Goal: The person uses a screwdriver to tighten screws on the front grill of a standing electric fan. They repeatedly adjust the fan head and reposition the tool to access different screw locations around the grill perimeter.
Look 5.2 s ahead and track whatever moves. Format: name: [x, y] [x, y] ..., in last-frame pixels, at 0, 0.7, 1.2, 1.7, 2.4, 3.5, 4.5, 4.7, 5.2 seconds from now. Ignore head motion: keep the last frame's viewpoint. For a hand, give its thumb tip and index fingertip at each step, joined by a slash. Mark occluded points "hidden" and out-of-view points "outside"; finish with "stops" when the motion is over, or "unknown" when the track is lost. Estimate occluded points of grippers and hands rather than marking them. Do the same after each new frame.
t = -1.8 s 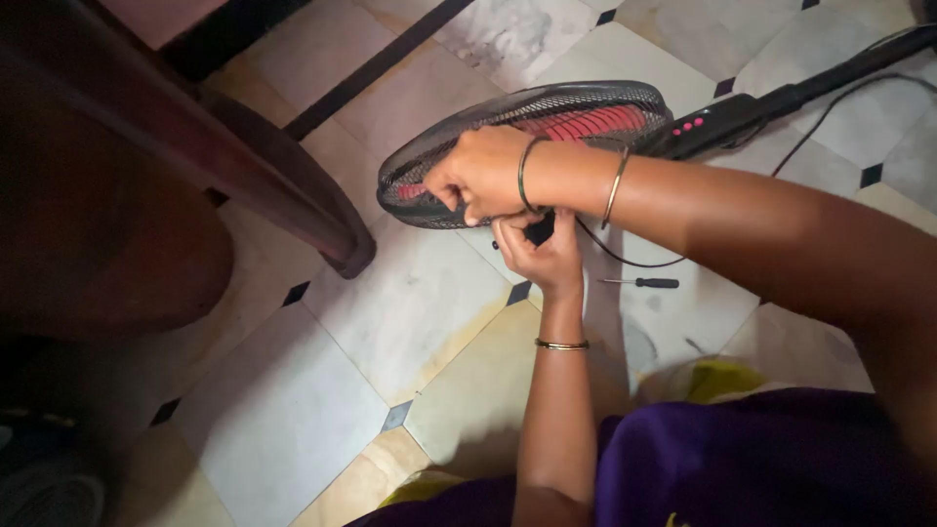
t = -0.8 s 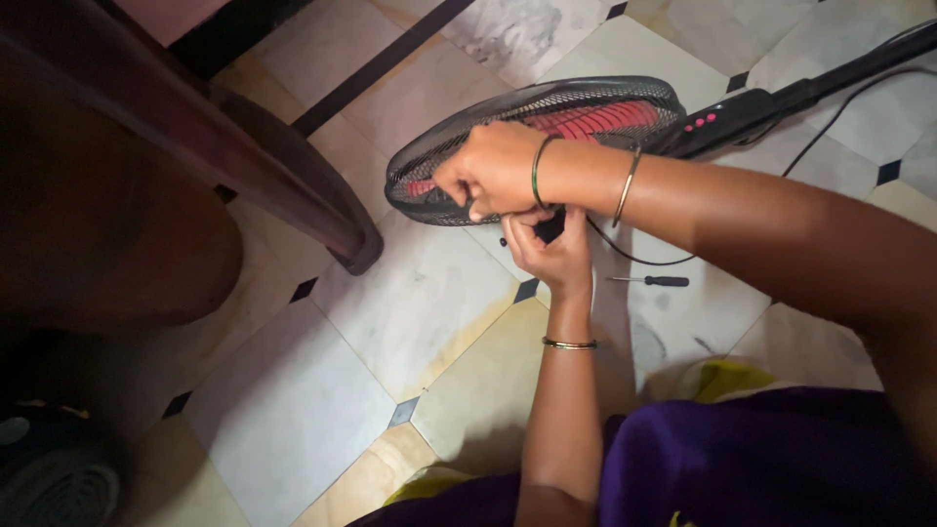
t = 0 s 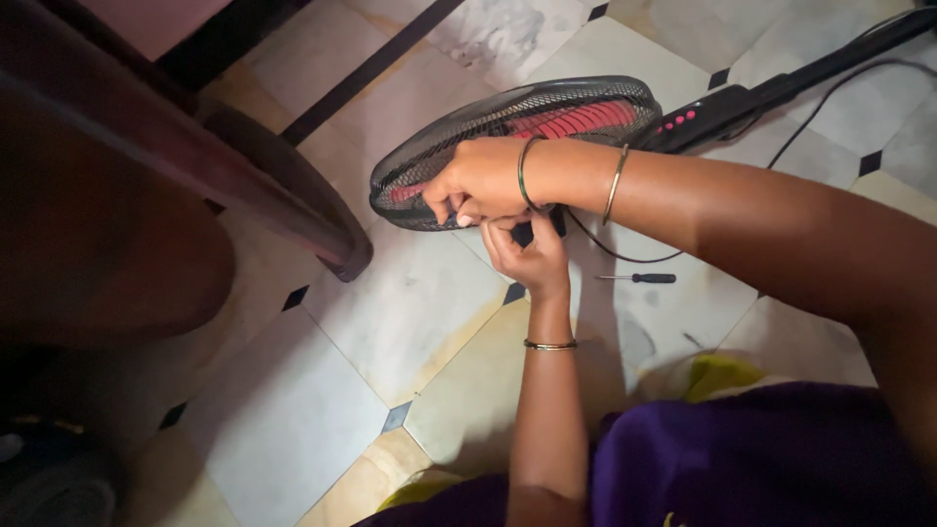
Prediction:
small black-handled screwdriver: hidden [455, 201] hidden hidden [448, 213] hidden [496, 195] [499, 196] [507, 178]
left hand: [532, 202]/[525, 220] [535, 202]/[523, 220] [535, 206]/[519, 213] [536, 205]/[504, 200] [535, 201]/[520, 220] [537, 201]/[517, 212] stops
right hand: [466, 221]/[447, 219] [467, 217]/[441, 201] [458, 229]/[445, 216] [463, 229]/[452, 225] [459, 227]/[442, 220] [457, 218]/[440, 215] [513, 174]/[502, 159] [505, 186]/[494, 176] [528, 161]/[517, 148]

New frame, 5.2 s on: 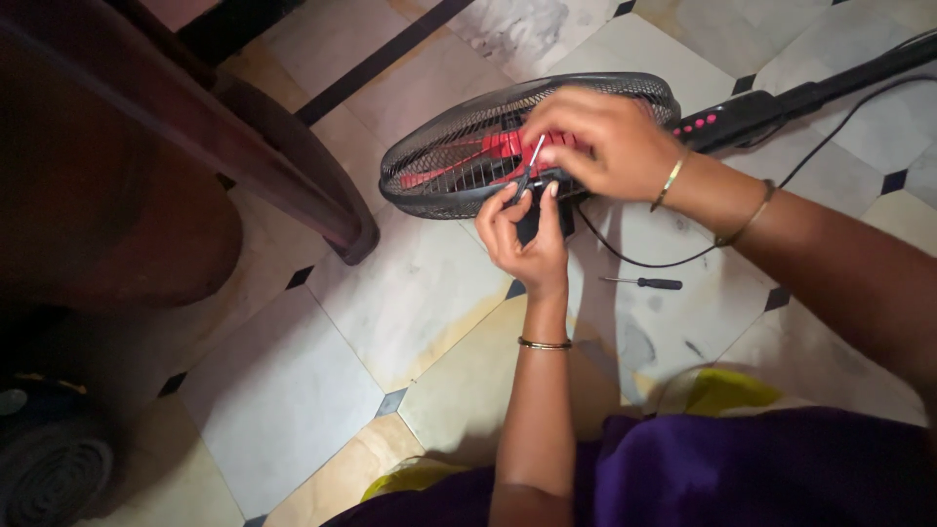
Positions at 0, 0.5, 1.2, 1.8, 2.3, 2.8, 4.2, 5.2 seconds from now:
black standing fan with red blades: [548, 141] [550, 140] [558, 138] [552, 137] [550, 133] [547, 134] [504, 143] [505, 146]
small black-handled screwdriver: [526, 173] [520, 173] [525, 175] [518, 172] [522, 171] [522, 172] [479, 189] [483, 193]
left hand: [551, 188]/[533, 205] [544, 193]/[530, 208] [535, 200]/[534, 199] [526, 204]/[529, 195] [518, 203]/[523, 187] [523, 204]/[524, 187] [471, 204]/[465, 190] [476, 203]/[466, 188]
right hand: [550, 157]/[540, 143] [559, 197]/[555, 181] [559, 190]/[558, 171] [558, 189]/[544, 172] [544, 188]/[535, 171] [546, 186]/[539, 170] [553, 186]/[541, 174] [551, 192]/[546, 181]

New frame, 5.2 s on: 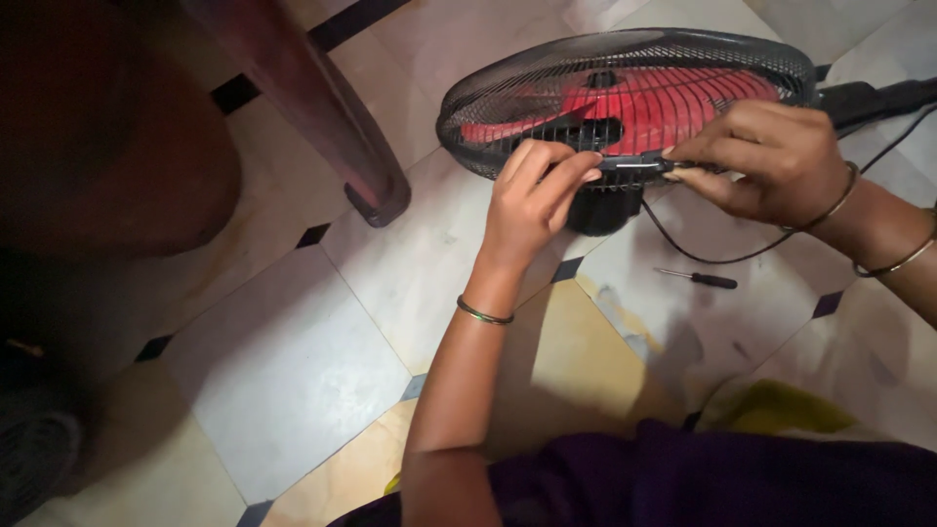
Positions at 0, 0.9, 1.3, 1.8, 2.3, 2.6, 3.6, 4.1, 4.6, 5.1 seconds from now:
black standing fan with red blades: [644, 108] [675, 108] [687, 105] [691, 107] [691, 107] [693, 108] [692, 105] [692, 107] stops
left hand: [594, 175]/[592, 154] [610, 165]/[611, 148] [617, 167]/[606, 154] [612, 175]/[615, 155] [626, 162]/[616, 150] [624, 168]/[614, 148] [618, 174]/[616, 151] [606, 169]/[611, 152] [612, 176]/[613, 153] [624, 167]/[615, 146]

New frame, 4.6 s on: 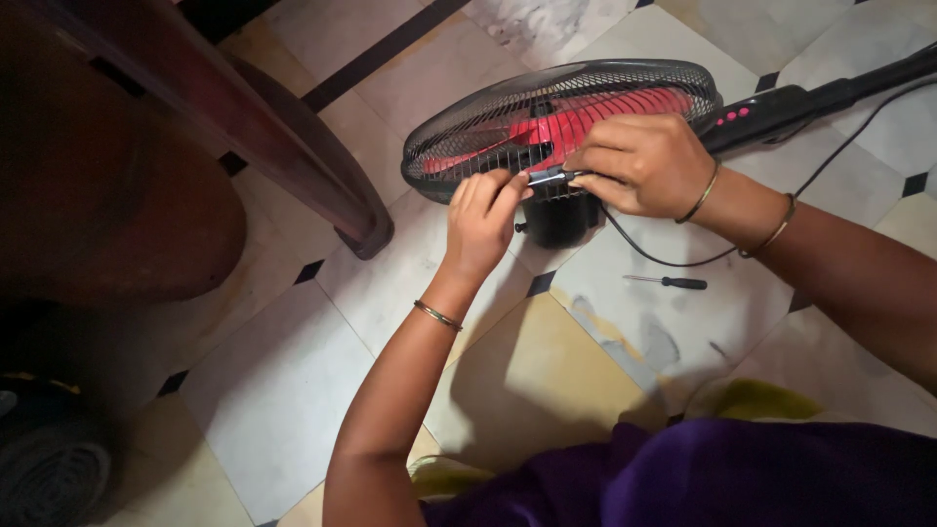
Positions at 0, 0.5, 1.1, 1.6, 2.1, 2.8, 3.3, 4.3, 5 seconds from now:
small black-handled screwdriver: [529, 181] [527, 178] [532, 178] [506, 181] [519, 214] [519, 196] [509, 223] [531, 193] [529, 185]
left hand: [530, 192]/[525, 173] [536, 184]/[522, 167] [538, 179]/[526, 173] [506, 179]/[497, 176] [537, 179]/[531, 162] [554, 182]/[526, 177] [536, 187]/[543, 177] [567, 193]/[535, 168] [564, 194]/[536, 161]

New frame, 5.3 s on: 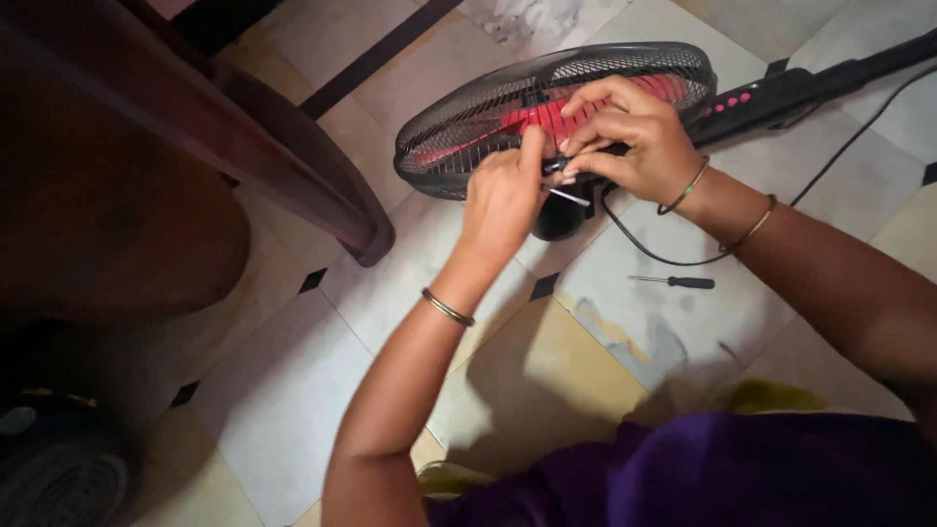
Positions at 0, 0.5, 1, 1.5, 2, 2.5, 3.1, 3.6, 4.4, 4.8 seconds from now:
black standing fan with red blades: [574, 117] [581, 118] [582, 120] [582, 120] [587, 116] [584, 117] [595, 122] [595, 123] [588, 123] [583, 120]
small black-handled screwdriver: [553, 190] [546, 210] [551, 229] [547, 216] [555, 217] [529, 202] [539, 191] [539, 196] [533, 199] [537, 207]
left hand: [561, 171]/[540, 147] [565, 174]/[531, 158] [547, 196]/[529, 166] [554, 182]/[531, 162] [549, 190]/[530, 161] [546, 181]/[531, 178] [563, 178]/[535, 176] [562, 181]/[538, 177] [549, 189]/[540, 177] [557, 203]/[538, 170]
right hand: [574, 158]/[571, 145] [570, 163]/[570, 148] [565, 180]/[572, 164] [565, 178]/[570, 165] [564, 174]/[572, 164] [561, 180]/[573, 166] [577, 173]/[577, 171] [573, 178]/[580, 164] stops

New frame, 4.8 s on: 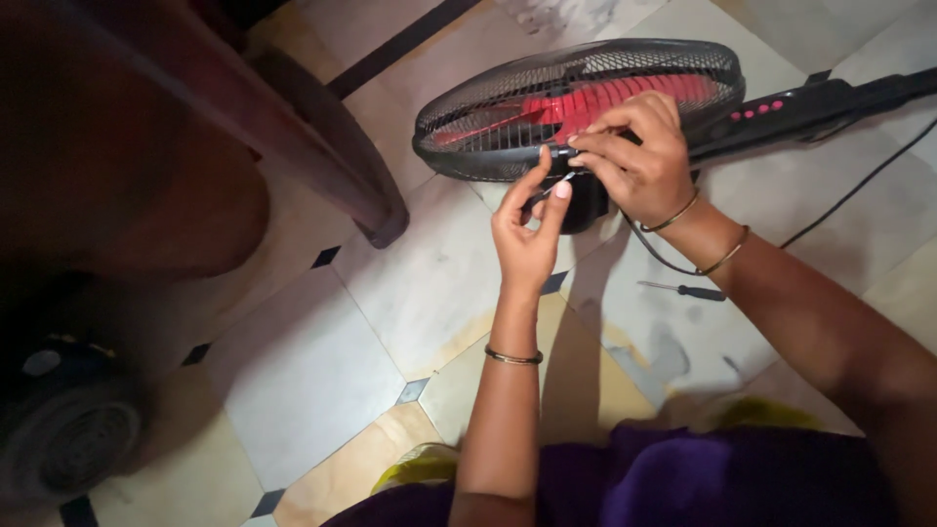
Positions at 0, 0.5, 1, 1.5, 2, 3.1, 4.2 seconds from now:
black standing fan with red blades: [596, 108] [592, 113] [588, 114] [587, 111] [590, 118] [593, 126] [594, 133]
small black-handled screwdriver: [545, 193] [553, 196] [552, 194] [475, 118] [535, 68] [432, 58] [409, 130]
left hand: [564, 190]/[549, 157] [573, 191]/[556, 154] [570, 192]/[554, 155] [482, 108]/[496, 95] [547, 75]/[558, 74] [447, 53]/[446, 66] [426, 131]/[439, 143]
right hand: [580, 159]/[583, 146] [579, 159]/[568, 141] [568, 163]/[560, 145] [572, 169]/[561, 151] [563, 187]/[549, 170] [564, 218]/[557, 199] [578, 204]/[559, 191]

